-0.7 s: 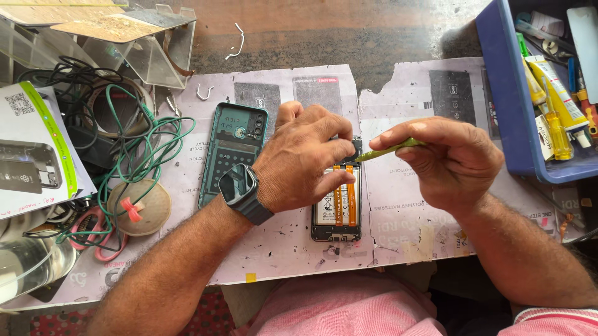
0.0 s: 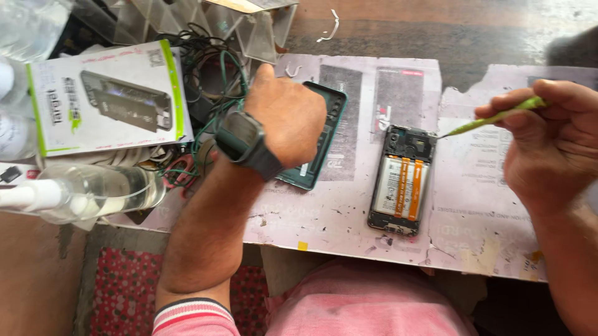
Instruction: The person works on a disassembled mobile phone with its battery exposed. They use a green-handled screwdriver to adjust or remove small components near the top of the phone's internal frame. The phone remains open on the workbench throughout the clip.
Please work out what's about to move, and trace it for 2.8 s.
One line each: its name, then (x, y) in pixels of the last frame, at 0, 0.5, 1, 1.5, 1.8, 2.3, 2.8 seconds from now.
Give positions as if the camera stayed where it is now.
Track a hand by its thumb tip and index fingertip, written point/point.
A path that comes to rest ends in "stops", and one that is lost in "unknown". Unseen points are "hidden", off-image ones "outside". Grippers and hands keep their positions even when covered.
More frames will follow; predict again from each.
green-handled screwdriver: (492, 119) (466, 128) (465, 127) (450, 129) (456, 126) stops
left hand: (301, 129)/(301, 131) (396, 166)/(403, 138) (395, 167)/(402, 139) (389, 158)/(404, 128) (390, 157)/(412, 100) stops
right hand: (511, 119)/(534, 103) (476, 131)/(508, 116) (476, 129)/(504, 113) (449, 131)/(467, 117) (464, 130)/(470, 112) stops

